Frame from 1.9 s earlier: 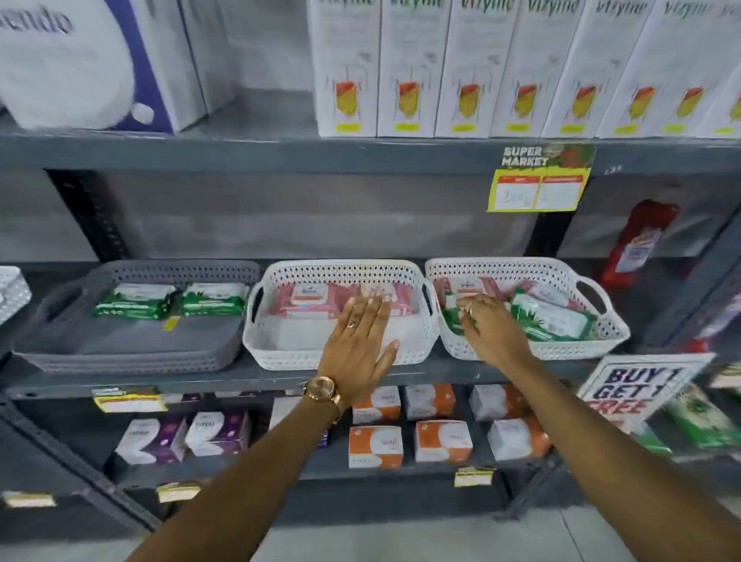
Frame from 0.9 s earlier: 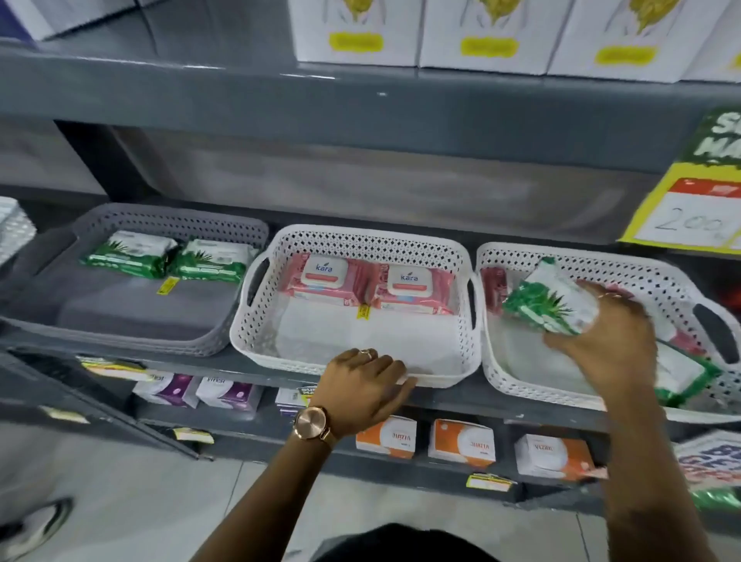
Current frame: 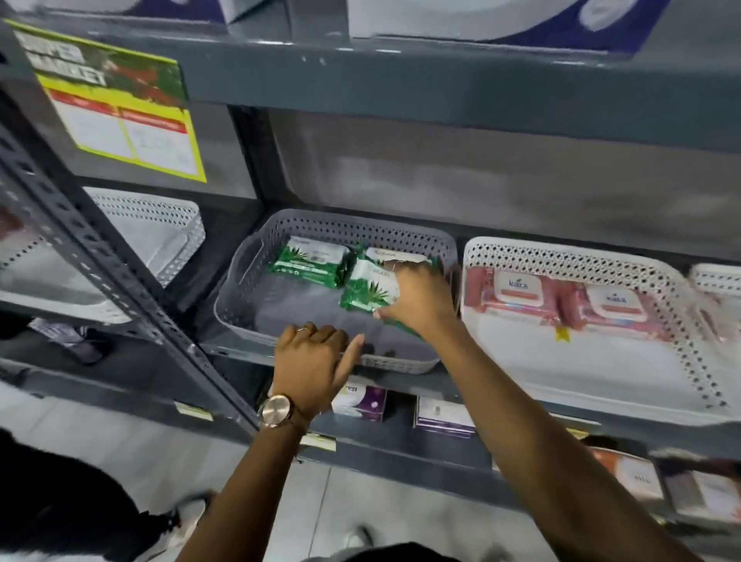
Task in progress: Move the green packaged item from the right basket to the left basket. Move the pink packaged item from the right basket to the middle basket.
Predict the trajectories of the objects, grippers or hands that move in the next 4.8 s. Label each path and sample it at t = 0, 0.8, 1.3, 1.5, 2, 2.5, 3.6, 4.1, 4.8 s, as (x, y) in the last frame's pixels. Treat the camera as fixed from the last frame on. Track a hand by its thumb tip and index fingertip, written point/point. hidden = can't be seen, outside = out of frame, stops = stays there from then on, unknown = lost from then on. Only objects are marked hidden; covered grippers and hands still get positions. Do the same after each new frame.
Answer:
green wipes pack: outside outside outside outside outside (533, 265) (295, 297) stops
pink Kara wipes pack: (720, 315) (720, 315) (720, 315) (720, 315) (720, 315) (720, 315) (720, 315) (720, 315) outside
left hand: (356, 334)/(336, 357) (611, 391)/(581, 372) outside/(704, 415) outside/(699, 415) outside/(719, 417) (456, 361)/(453, 357) (409, 341)/(399, 342) (679, 398)/(648, 375) (739, 405)/(666, 410)
right hand: (372, 314)/(389, 270) (634, 307)/(621, 290) outside outside outside (520, 298)/(553, 240) (385, 263)/(393, 241) (695, 302)/(690, 279) (722, 340)/outside

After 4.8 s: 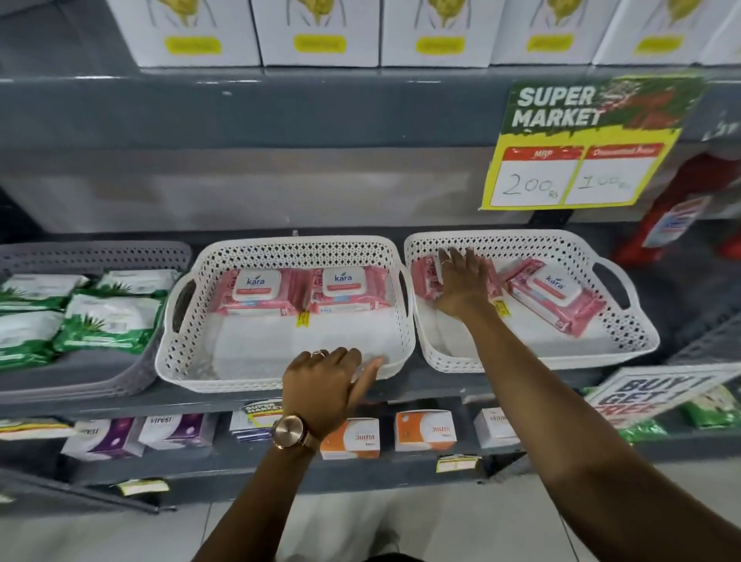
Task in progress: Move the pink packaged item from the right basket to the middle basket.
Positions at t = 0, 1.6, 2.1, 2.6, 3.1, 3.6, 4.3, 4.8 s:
pink Kara wipes pack: (454, 277) (254, 339) stops
pink Kara wipes pack: (555, 295) (555, 295) (542, 296) (528, 296) (344, 295) (337, 331) (343, 333) (343, 333)
left hand: (376, 354)/(351, 371) (261, 375)/(238, 385) (268, 357)/(249, 372) (266, 353)/(242, 371) (267, 357)/(249, 377) (271, 333)/(268, 293) (287, 299)/(274, 263) (285, 302)/(270, 265)
right hand: (432, 296)/(445, 248) (372, 276)/(390, 246) unknown

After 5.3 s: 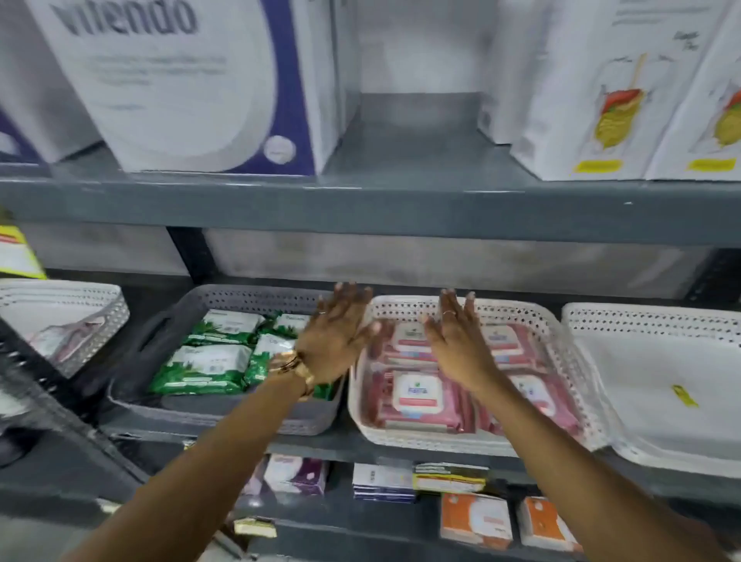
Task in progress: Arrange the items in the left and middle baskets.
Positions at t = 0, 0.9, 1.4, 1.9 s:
left hand: (373, 322)/(365, 284) (232, 361)/(226, 325) (242, 348)/(238, 312) (235, 341)/(238, 309)
right hand: (422, 317)/(444, 289) (267, 357)/(291, 322) (268, 341)/(292, 313) (272, 345)/(292, 317)

